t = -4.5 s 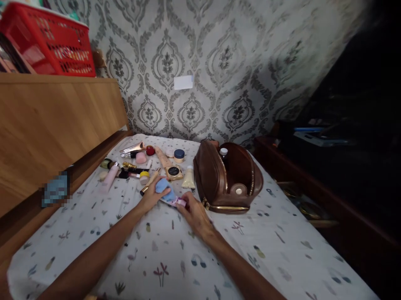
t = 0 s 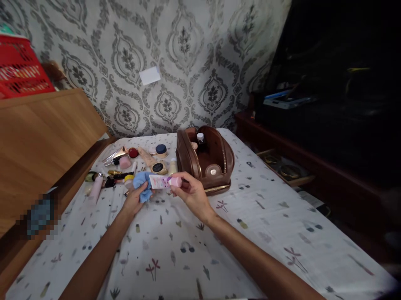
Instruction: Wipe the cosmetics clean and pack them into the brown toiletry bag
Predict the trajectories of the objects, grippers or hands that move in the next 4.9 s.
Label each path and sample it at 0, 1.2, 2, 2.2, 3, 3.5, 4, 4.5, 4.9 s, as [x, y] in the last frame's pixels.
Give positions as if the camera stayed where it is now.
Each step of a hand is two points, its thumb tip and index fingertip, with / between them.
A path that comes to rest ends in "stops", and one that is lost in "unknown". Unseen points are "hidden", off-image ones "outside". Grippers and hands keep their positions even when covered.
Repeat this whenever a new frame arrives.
light blue cloth: [142, 184] [152, 186] [152, 186] [153, 186] [154, 187] [154, 150] [166, 147] [167, 191] [176, 200]
pink and white tube: [165, 182] [201, 136] hidden hidden hidden [189, 136] stops
beige jar with navy lid: [161, 151] [161, 151] [161, 151] [161, 151] [161, 151] [161, 151] [167, 170] [175, 196] [179, 204]
left hand: [150, 182]/[150, 178] [159, 186]/[156, 185] [159, 186]/[157, 186] [158, 186]/[157, 185] [160, 186]/[158, 186] [157, 154]/[157, 154] [167, 151]/[165, 143] [176, 200]/[172, 178] [181, 200]/[183, 193]
right hand: [170, 187]/[172, 179] [207, 134]/[201, 133] [192, 136]/[186, 134] [192, 138]/[187, 137] unknown

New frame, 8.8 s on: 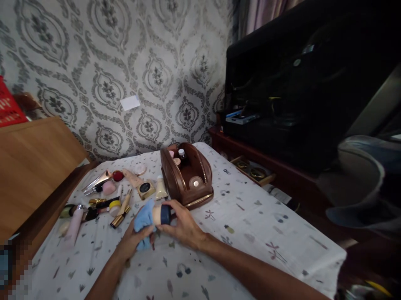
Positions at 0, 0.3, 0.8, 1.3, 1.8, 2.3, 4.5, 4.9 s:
light blue cloth: [143, 221] [144, 218] [143, 217] [143, 218] [145, 220] [144, 195] [168, 154] [168, 152]
beige jar with navy lid: [162, 215] [161, 218] [161, 218] [164, 213] [164, 214] [161, 203] [173, 156] [176, 154]
left hand: [153, 222]/[156, 218] [154, 219]/[154, 225] [147, 213]/[154, 225] [153, 226]/[155, 208] [154, 228]/[155, 212] [151, 180]/[152, 178] [165, 155]/[165, 157] [165, 153]/[172, 156]
right hand: [158, 229]/[159, 207] [159, 231]/[157, 209] [158, 228]/[155, 209] [157, 224]/[160, 206] [158, 221]/[160, 207] [163, 214]/[156, 190] [176, 159]/[171, 150] [178, 149]/[173, 146]

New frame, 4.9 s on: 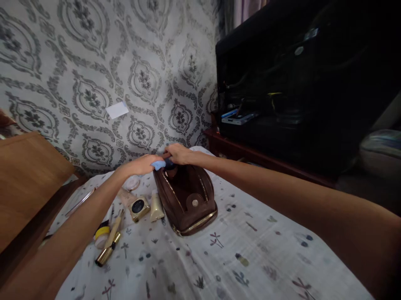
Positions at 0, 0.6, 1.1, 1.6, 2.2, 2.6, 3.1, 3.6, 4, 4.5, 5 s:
light blue cloth: [159, 165] [145, 173] [147, 172] [147, 173] [148, 173] [148, 178] [148, 179] [134, 211] [137, 226] [127, 232] [120, 234]
left hand: [155, 167]/[164, 169] [148, 176]/[154, 163] [150, 179]/[155, 165] [151, 179]/[154, 165] [152, 180]/[154, 165] [152, 182]/[155, 174] [152, 183]/[153, 175] [131, 219]/[135, 203] [133, 240]/[137, 226] [122, 240]/[127, 233] [118, 245]/[120, 234]
right hand: [170, 160]/[165, 157] [187, 155]/[182, 153] [164, 164]/[160, 165] [160, 162]/[159, 163] [162, 165]/[161, 166] [177, 143]/[179, 142] [181, 147]/[180, 155] [203, 179]/[196, 174] [178, 207]/[171, 205] [140, 221]/[137, 212] [130, 223]/[131, 213]

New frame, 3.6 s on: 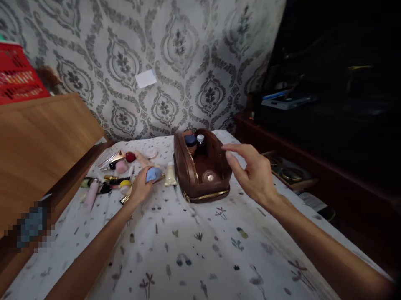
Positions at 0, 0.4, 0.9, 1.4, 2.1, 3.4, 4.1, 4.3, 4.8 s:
light blue cloth: [153, 174] [154, 187] [145, 188] [141, 188] [141, 186] [148, 191] [141, 188] [144, 187] [123, 166]
cream tube with white cap: [170, 175] [170, 175] [170, 175] [170, 175] [166, 171] [157, 201] [154, 194] [162, 187] [160, 187]
square gold and black compact: [156, 174] [156, 174] [156, 174] [156, 177] [156, 182] [152, 181] stops
left hand: [150, 179]/[154, 168] [150, 195]/[153, 186] [142, 193]/[146, 189] [139, 195]/[141, 187] [138, 193]/[140, 185] [151, 189]/[153, 184] [143, 187]/[143, 179] [144, 191]/[146, 183] [121, 170]/[120, 159]
right hand: [228, 154]/[220, 149] [197, 175]/[189, 172] [157, 183]/[155, 176] [149, 182]/[149, 176] [161, 178]/[162, 177] [154, 205]/[151, 188] [159, 200]/[151, 186] [162, 197]/[159, 184] [161, 200]/[155, 193]

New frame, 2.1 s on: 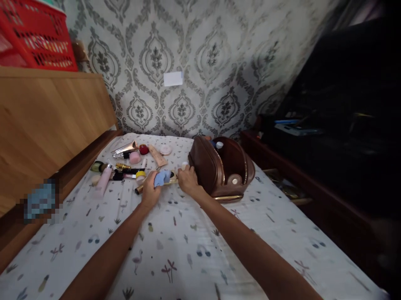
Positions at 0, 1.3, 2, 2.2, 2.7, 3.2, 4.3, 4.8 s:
light blue cloth: [162, 178] [170, 184] [161, 181] [166, 180] [139, 156] [133, 156] [167, 221] [159, 202]
cream tube with white cap: [184, 169] [180, 195] [178, 188] [183, 183] [182, 183] [185, 180] [185, 190] [185, 190]
small pink jar: [135, 157] [135, 157] [135, 157] [135, 157] hidden hidden [175, 206] [168, 209]
left hand: [158, 184]/[162, 177] [174, 183]/[173, 178] [163, 180]/[164, 172] [166, 184]/[169, 176] [137, 160]/[137, 149] [134, 161]/[131, 154] [171, 228]/[176, 200] [166, 196]/[166, 190]
right hand: [180, 175]/[179, 173] [176, 199]/[174, 182] [180, 195]/[176, 180] [181, 192]/[178, 180] [181, 194]/[175, 187] [179, 197]/[173, 192] [168, 215]/[166, 196] [167, 218]/[161, 201]

